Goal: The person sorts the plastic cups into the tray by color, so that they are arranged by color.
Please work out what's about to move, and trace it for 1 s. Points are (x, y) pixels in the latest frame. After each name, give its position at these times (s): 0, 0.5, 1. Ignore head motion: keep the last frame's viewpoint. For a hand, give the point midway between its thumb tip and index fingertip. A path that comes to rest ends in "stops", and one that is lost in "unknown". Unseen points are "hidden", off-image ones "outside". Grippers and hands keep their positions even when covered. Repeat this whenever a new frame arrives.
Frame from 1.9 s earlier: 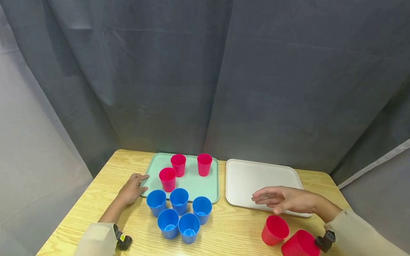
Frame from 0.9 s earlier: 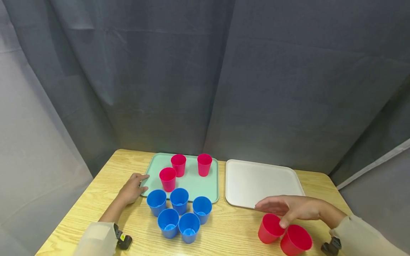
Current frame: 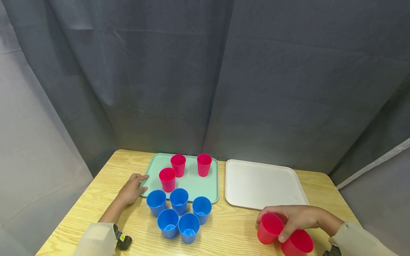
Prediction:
red plastic cup: (270, 228) (266, 219) hidden
right hand: (274, 226) (269, 216) unknown

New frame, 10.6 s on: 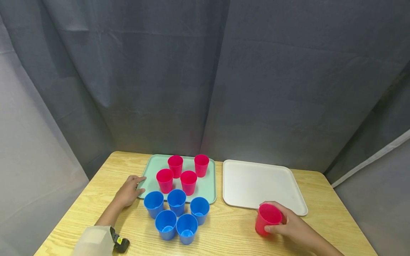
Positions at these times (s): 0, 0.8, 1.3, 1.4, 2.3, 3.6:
red plastic cup: (268, 220) (249, 205) (234, 195) (232, 193) (213, 183) (206, 183)
right hand: (267, 212) (249, 199) (235, 189) (233, 187) (214, 178) (208, 178)

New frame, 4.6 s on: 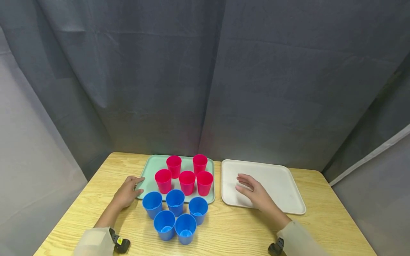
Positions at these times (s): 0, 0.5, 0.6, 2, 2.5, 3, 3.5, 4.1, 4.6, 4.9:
blue plastic cup: (152, 204) (152, 204) (152, 204) (152, 204) (152, 204) (152, 204) (152, 204) (148, 201) (152, 184) (165, 175)
left hand: (151, 182) (152, 182) (152, 182) (151, 183) (149, 193) (157, 198) (161, 199) (157, 195) (161, 179) (170, 171)
right hand: (242, 179) (270, 184) (273, 185) (301, 202) stops

